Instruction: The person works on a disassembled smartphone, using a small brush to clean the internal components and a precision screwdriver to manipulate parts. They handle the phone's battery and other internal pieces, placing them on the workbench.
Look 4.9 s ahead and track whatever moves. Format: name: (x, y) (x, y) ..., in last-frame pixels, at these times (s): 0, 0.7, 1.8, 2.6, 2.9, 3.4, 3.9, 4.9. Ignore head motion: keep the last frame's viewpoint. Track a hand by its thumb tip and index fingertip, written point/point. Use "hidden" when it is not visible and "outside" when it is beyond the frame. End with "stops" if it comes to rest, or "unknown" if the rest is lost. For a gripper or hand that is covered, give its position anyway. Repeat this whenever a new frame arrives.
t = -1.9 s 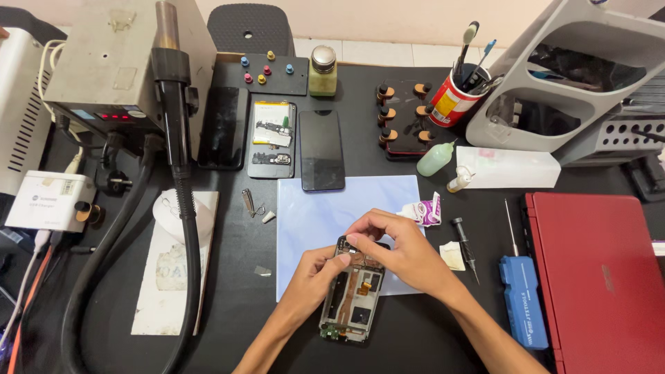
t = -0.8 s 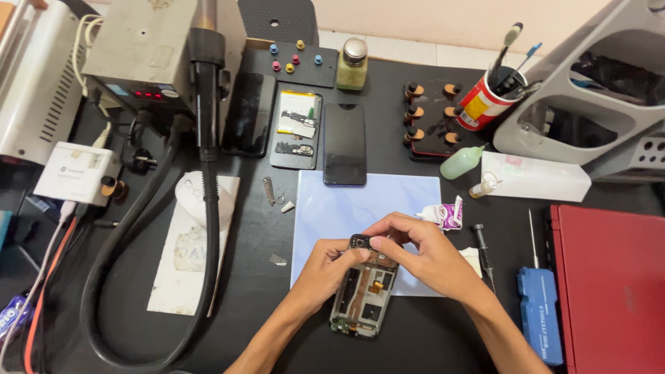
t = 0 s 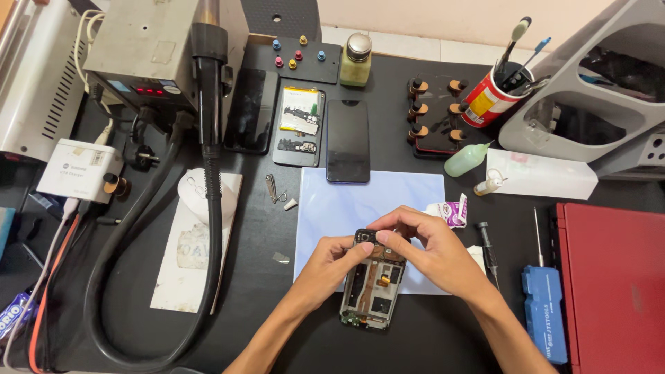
disassembled smartphone frame: (373, 279) (364, 282) (356, 255) (359, 257) (359, 258) (357, 261) (364, 269) (364, 271)
left hand: (368, 245)/(384, 249) (366, 244)/(379, 249) (351, 215)/(365, 223) (354, 216)/(369, 224) (355, 219)/(369, 228) (355, 221)/(369, 230) (359, 231)/(374, 237) (358, 234)/(372, 240)
right hand: (381, 238)/(372, 232) (374, 235)/(367, 228) (304, 137)/(306, 133) (296, 138)/(298, 132) (302, 132)/(304, 124) (386, 190)/(386, 181) (390, 224)/(383, 212) (376, 225)/(371, 222)

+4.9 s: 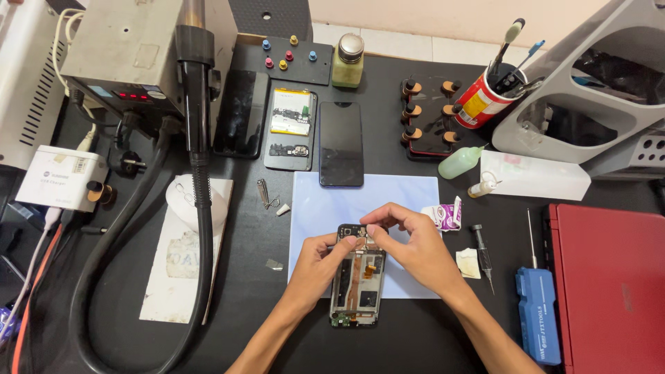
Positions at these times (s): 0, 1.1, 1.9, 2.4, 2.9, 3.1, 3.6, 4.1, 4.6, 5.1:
disassembled smartphone frame: (359, 276) (356, 278) (350, 264) stops
left hand: (352, 239)/(366, 244) (349, 238)/(364, 245) (335, 229)/(353, 231) stops
right hand: (370, 231)/(365, 227) (372, 236)/(362, 227) (377, 237)/(371, 227) (377, 242)/(372, 230) (377, 244)/(374, 232) (377, 243)/(375, 232) (377, 242)/(377, 236) (376, 243)/(375, 233) stops

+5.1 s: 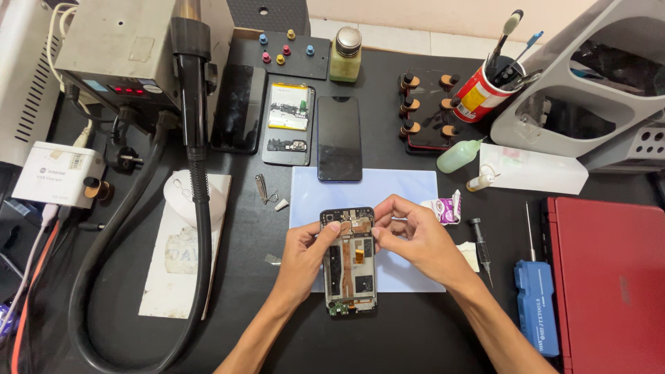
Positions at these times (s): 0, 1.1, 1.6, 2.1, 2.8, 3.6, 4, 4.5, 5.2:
disassembled smartphone frame: (349, 261) (369, 275) (375, 287) (374, 288) (373, 295) (369, 296) (368, 300) (341, 257) (357, 253)
left hand: (336, 225)/(354, 229) (361, 275)/(368, 259) (365, 286)/(374, 271) (365, 285)/(371, 271) (366, 287)/(371, 276) (359, 282)/(366, 274) (359, 274)/(367, 271) (320, 215)/(339, 223) (339, 228)/(352, 223)
right hand: (374, 234)/(371, 227) (411, 256)/(407, 246) (417, 266)/(410, 252) (414, 267)/(410, 253) (415, 274)/(412, 259) (411, 271)/(411, 262) (404, 261)/(409, 256) (353, 250)/(349, 216) (361, 229)/(358, 209)

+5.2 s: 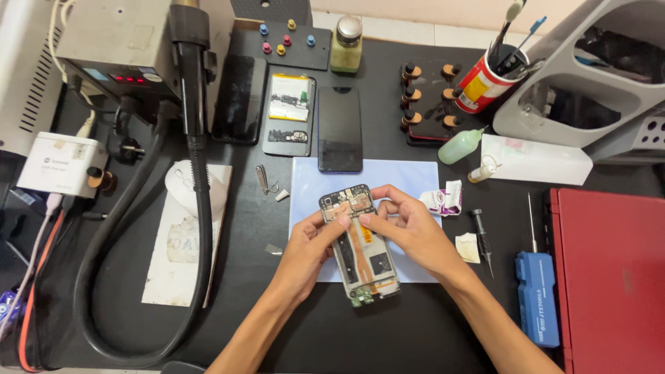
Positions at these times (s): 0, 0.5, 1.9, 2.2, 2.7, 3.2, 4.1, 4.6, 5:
disassembled smartphone frame: (359, 245) (352, 202) (346, 221) (351, 245) (352, 248) (361, 259) (361, 250) (344, 227) (343, 227)
black and white motherboard cover: (289, 104) (289, 104) (289, 104) (289, 104) (296, 98) (421, 172) (387, 199) (378, 202) (378, 202)
left hand: (342, 221)/(355, 215) (295, 198)/(318, 191) (320, 207)/(322, 191) (347, 223)/(353, 205) (351, 223)/(358, 208) (359, 233)/(365, 216) (347, 224)/(354, 210) (324, 210)/(322, 206) (322, 207)/(325, 210)
right hand: (364, 221)/(361, 202) (395, 214)/(387, 183) (403, 174)/(396, 156) (311, 126)/(311, 98) (303, 110)/(295, 83) (425, 165)/(415, 163) (405, 204)/(404, 180) (378, 246)/(378, 198) (359, 265)/(364, 205)

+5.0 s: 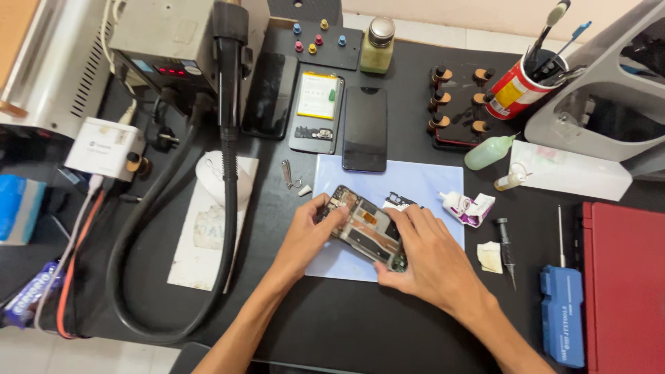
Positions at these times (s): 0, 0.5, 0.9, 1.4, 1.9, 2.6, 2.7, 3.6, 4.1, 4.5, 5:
disassembled smartphone frame: (366, 230) (365, 238) (367, 242) (363, 241) (380, 250) stops
small black loudspeaker module: (314, 133) (315, 133) (311, 137) (352, 158) (403, 216) (401, 224) (399, 223) (386, 203) (380, 197) (376, 192) (410, 205)
left hand: (346, 208)/(348, 211) (295, 138)/(306, 124) (287, 147)/(298, 123) (347, 167)/(342, 159) (392, 226)/(394, 218) (394, 233)/(397, 224) (394, 232)/(397, 223) (377, 208)/(382, 200) (372, 202)/(374, 193) (363, 200)/(366, 191) (392, 214)/(395, 206)
right hand: (379, 268)/(388, 209) (383, 274)/(383, 214) (385, 276)/(387, 219) (380, 278)/(379, 221) (401, 241)/(410, 205) (407, 227)/(413, 221) (410, 224)/(413, 220) (424, 196)/(430, 196) (427, 203)/(419, 192) (432, 197)/(425, 179) (441, 200)/(425, 197)

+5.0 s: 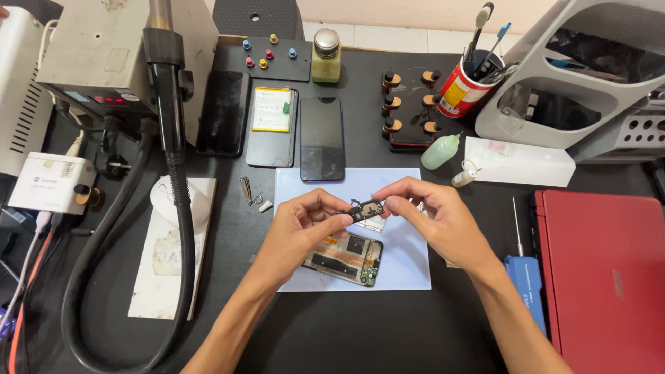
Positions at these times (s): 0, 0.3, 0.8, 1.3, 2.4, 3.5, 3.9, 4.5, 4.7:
small black loudspeaker module: (363, 211) (362, 214) (359, 210) (360, 214) (358, 210) (356, 224) (345, 211) (335, 203) (333, 204)
thin metal tweezers: hidden hidden hidden hidden hidden (535, 73) (489, 137) (431, 219) (425, 236)
left hand: (347, 221)/(351, 212) (349, 223)/(351, 214) (347, 219)/(347, 216) (353, 224)/(350, 222) (344, 218)/(347, 212) (350, 217)/(361, 211) (335, 197)/(351, 191) (336, 205)/(338, 196) (336, 204)/(332, 202)
right hand: (390, 203)/(377, 201) (381, 222)/(382, 210) (373, 207)/(374, 203) (371, 214)/(376, 207) (444, 163)/(450, 159) (559, 60)/(570, 66) (453, 169)/(439, 164) (406, 221)/(394, 208) (392, 230)/(382, 209)

